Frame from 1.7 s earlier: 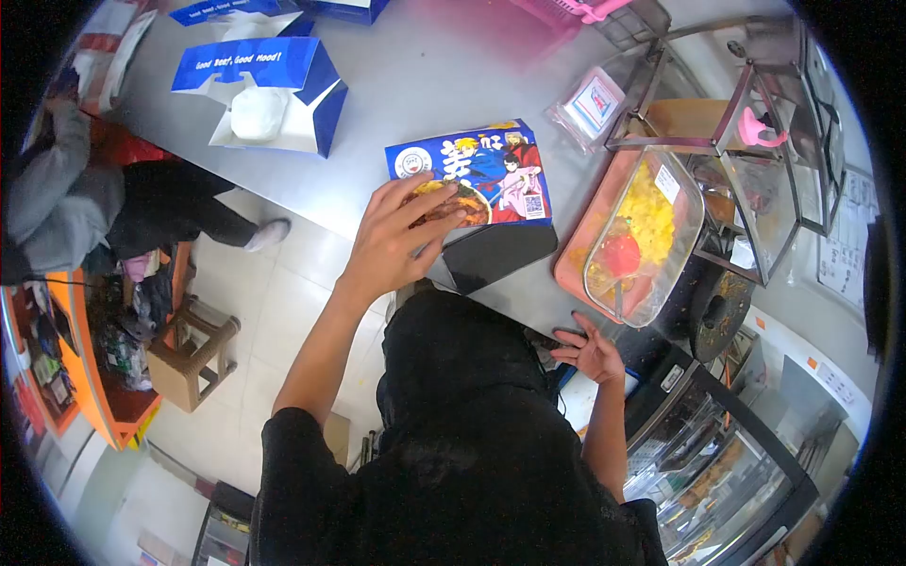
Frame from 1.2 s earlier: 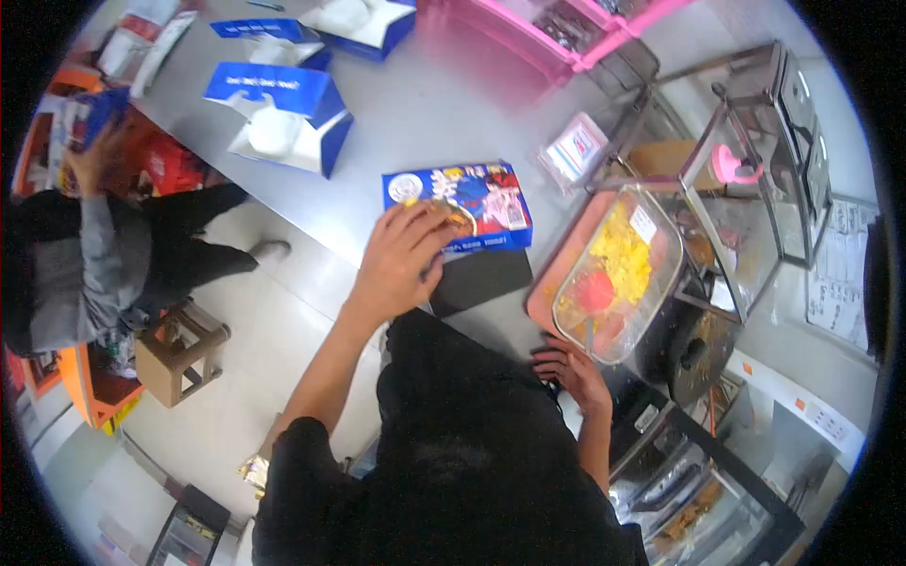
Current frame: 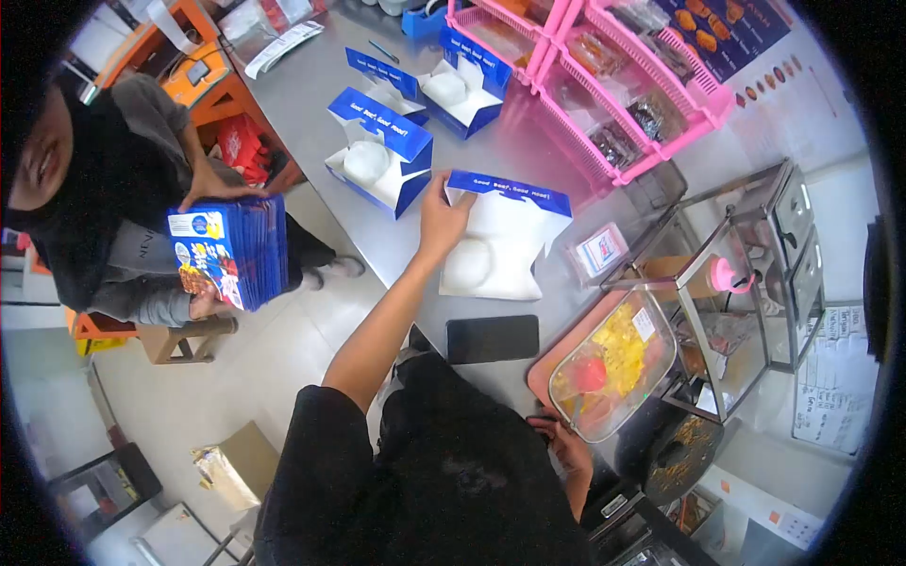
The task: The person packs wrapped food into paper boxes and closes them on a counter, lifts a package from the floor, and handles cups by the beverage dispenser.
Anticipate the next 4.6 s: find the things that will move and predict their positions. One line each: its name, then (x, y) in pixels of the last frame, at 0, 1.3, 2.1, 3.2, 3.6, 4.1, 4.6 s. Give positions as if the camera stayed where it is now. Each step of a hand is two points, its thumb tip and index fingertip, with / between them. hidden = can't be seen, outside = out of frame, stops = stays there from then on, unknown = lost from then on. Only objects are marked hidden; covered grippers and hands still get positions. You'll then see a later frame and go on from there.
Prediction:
blue printed paper food box: (500, 236) (497, 264) stops
black smartphone: (493, 338) (493, 338) (478, 367) (324, 465) (287, 462) (238, 485) (199, 490)
left hand: (477, 192)/(462, 173) (429, 298)/(402, 274) (456, 387)/(456, 361) (313, 477)/(308, 463) (286, 478)/(282, 464) (235, 494)/(232, 483) (203, 496)/(204, 497)
right hand: (558, 423)/(543, 410) (556, 423)/(543, 412) (556, 423)/(548, 408) (469, 456)/(473, 423) (239, 542)/(232, 505) (315, 447)/(326, 439) (207, 366)/(214, 369)

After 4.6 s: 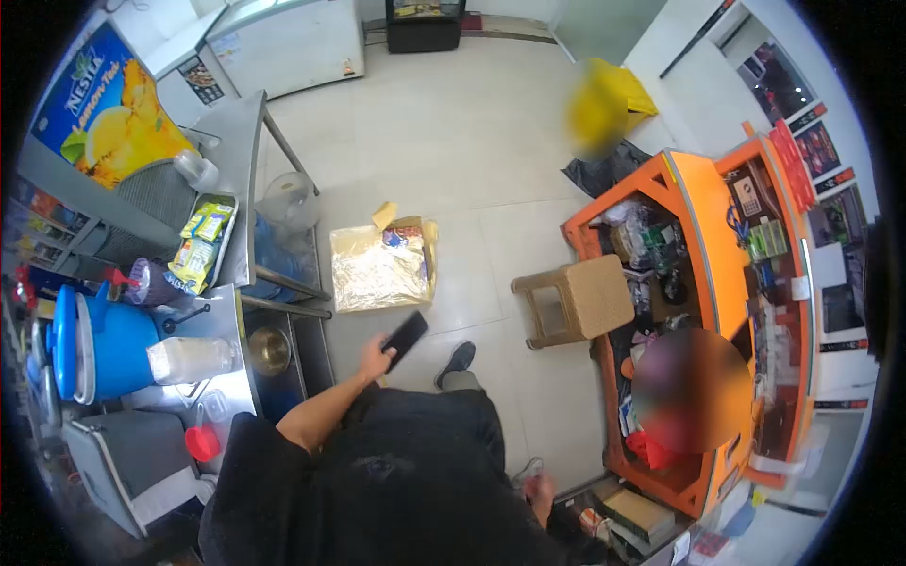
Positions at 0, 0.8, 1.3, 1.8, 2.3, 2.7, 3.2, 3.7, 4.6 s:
black smartphone: (403, 340) (440, 202) (515, 97) (526, 239) (510, 232) (470, 214) (521, 151) (528, 159) (532, 187)
left hand: (394, 351)/(389, 339) (439, 204)/(432, 201) (512, 108)/(504, 104) (536, 234)/(531, 245) (521, 230)/(518, 240) (478, 206)/(482, 217) (523, 144)/(529, 151) (533, 150)/(539, 157) (540, 179)/(544, 186)
right hand: (541, 469)/(534, 472) (575, 223)/(571, 231) (576, 98)/(575, 104) (511, 58)/(510, 61) (457, 81)/(456, 84) (396, 101)/(397, 105) (349, 158)/(350, 160) (407, 199)/(411, 201) (372, 254)/(377, 261)

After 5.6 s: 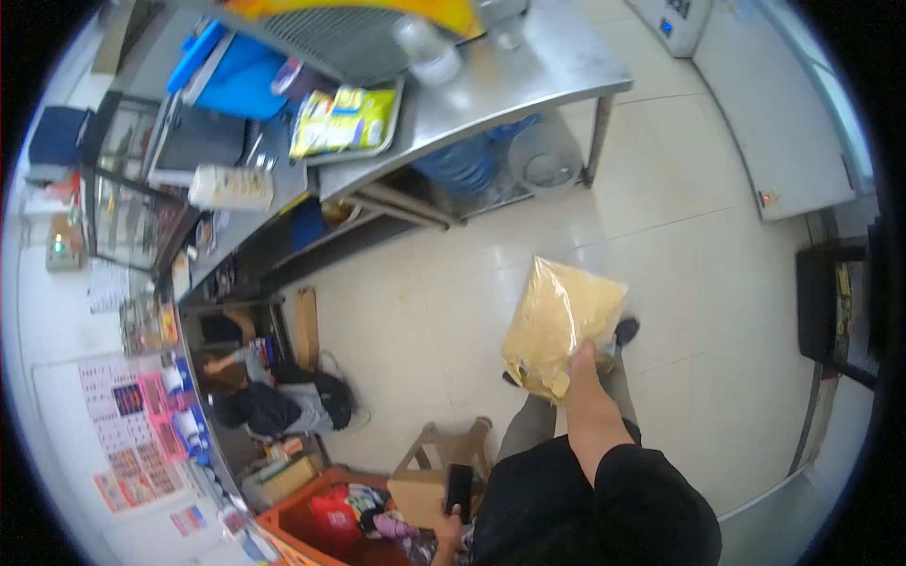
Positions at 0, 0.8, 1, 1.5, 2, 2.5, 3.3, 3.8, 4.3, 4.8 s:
black smartphone: (459, 492) (553, 350) (613, 238) (687, 73) (666, 35) (780, 242) (840, 357) (840, 310) (845, 273) (802, 163)
taped brown paper package: (562, 325) (659, 306) (690, 316) (748, 243) (697, 115) (651, 72) stops
left hand: (458, 506)/(448, 499) (549, 365)/(538, 356) (609, 254)/(599, 245) (683, 78)/(675, 73) (679, 43)/(672, 44) (785, 244)/(781, 246) (842, 358)/(838, 362) (846, 308)/(841, 317) (852, 273)/(847, 284) (818, 171)/(804, 175)
right hand: (584, 337)/(579, 339) (694, 320)/(684, 314) (715, 319)/(715, 323) (763, 205)/(767, 221) (746, 67)/(733, 70) unknown

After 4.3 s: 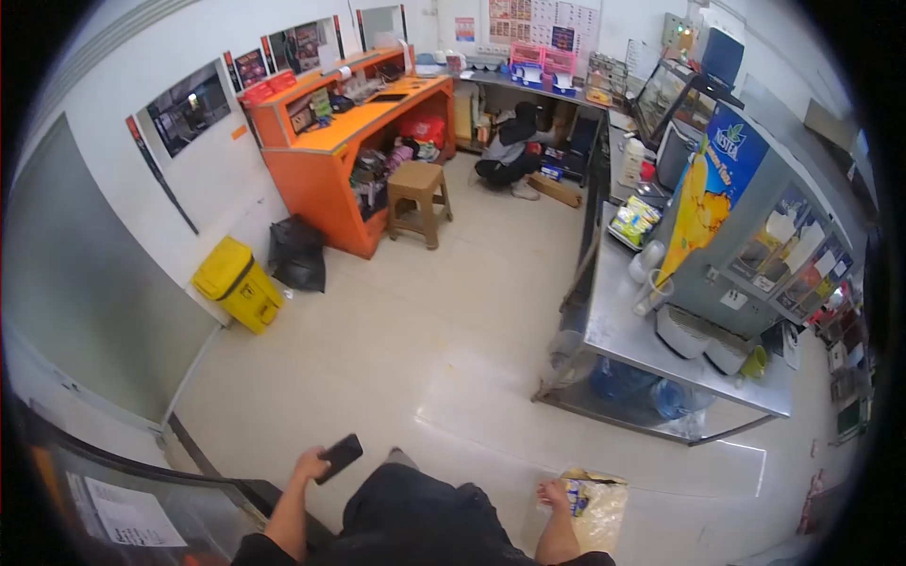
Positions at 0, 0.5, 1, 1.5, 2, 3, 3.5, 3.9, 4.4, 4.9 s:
black smartphone: (337, 458) (483, 380) (482, 299) (501, 244) (528, 229) (499, 236) (501, 241) (513, 240) (516, 240) (521, 251)
clear plastic cup with black straw: (653, 294) (653, 294) (653, 294) (646, 280) (615, 179) (588, 158) (587, 160) (591, 170) (601, 180) (613, 212)
left hand: (329, 463)/(327, 455) (469, 388)/(474, 380) (475, 301)/(480, 298) (481, 231)/(498, 245) (508, 217)/(531, 231) (495, 248)/(505, 256) (499, 249)/(508, 259) (503, 235)/(516, 243) (505, 235)/(519, 241) (510, 241)/(522, 250)
right hand: (540, 484)/(538, 486) (554, 419)/(548, 421) (620, 324)/(624, 326) (625, 281)/(644, 287) (601, 179)/(617, 167) (577, 148)/(591, 128) (581, 145)/(598, 128) (581, 147)/(600, 131) (586, 149)/(611, 131) (608, 172)/(633, 159)

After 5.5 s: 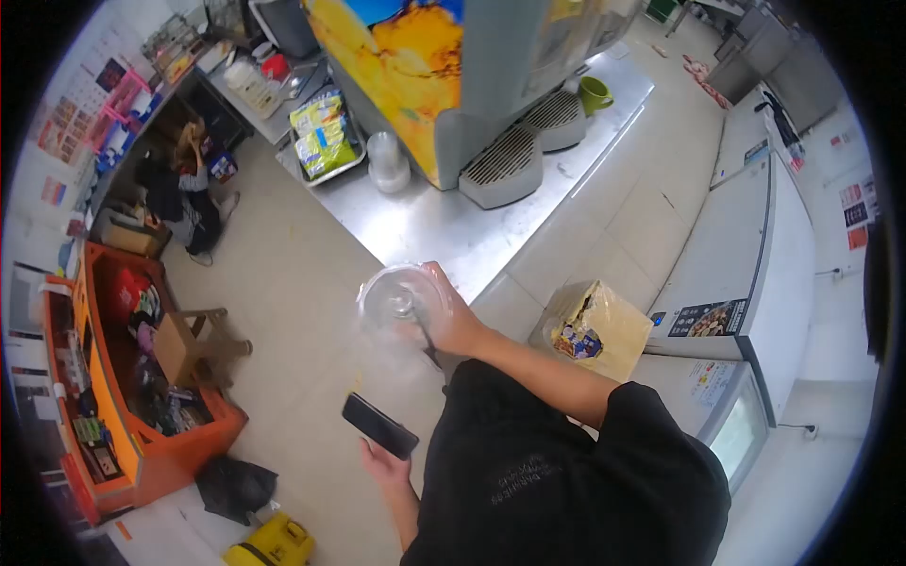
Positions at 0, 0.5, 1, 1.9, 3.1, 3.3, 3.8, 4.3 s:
black smartphone: (379, 426) (398, 419) (439, 340) (465, 339) (408, 368) (411, 373) (410, 371) (426, 346)
clear plastic cup with black straw: (405, 307) (419, 238) (497, 223) (525, 222) (483, 255) (456, 215) (444, 210) (482, 205)
left hand: (359, 438)/(376, 419) (377, 433)/(395, 411) (421, 359)/(436, 333) (453, 363)/(458, 334) (400, 386)/(403, 363) (403, 393)/(406, 369) (401, 393)/(403, 368) (415, 365)/(422, 343)
right hand: (396, 328)/(402, 274) (445, 259)/(452, 221) (612, 107)/(621, 97) (562, 188)/(553, 187) (495, 225)/(488, 217) (463, 201)/(449, 199) (454, 220)/(433, 213) (499, 217)/(483, 189)

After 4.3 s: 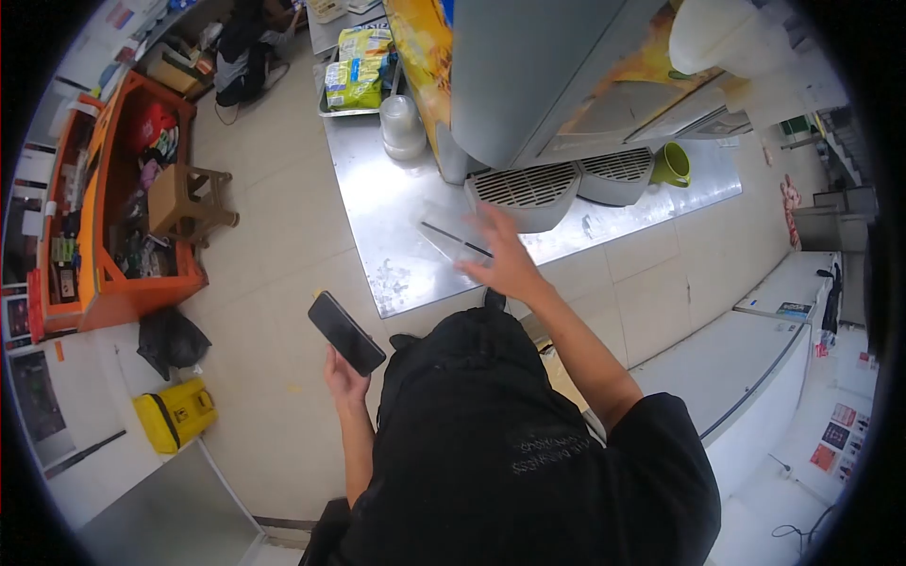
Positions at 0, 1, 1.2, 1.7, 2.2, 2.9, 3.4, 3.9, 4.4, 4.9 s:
black smartphone: (345, 333) (339, 340) (335, 342) (345, 351) (331, 361) (337, 359) (345, 346) (364, 345) (388, 344) (441, 328)
clear plastic cup with black straw: (453, 238) (440, 210) (441, 212) (435, 213) (407, 195) (403, 170) (407, 178) stops
green mug: (670, 166) (670, 166) (670, 166) (670, 166) (670, 166) (670, 166) (670, 166) (670, 166) (669, 165) (688, 182)
left hand: (326, 346)/(343, 327) (327, 351)/(340, 336) (322, 354)/(335, 338) (332, 361)/(342, 346) (321, 369)/(329, 354) (324, 367)/(334, 351) (332, 354)/(343, 340) (348, 351)/(362, 338) (368, 350)/(385, 334) (420, 339)/(433, 318)
right hand: (465, 259)/(464, 222) (461, 258)/(473, 252) (472, 252)/(487, 229) (466, 235)/(471, 218) (430, 201)/(427, 187) (411, 166)/(424, 156) (490, 207)/(483, 205) (610, 203)/(610, 201) (678, 186)/(688, 180) (689, 209)/(679, 212)

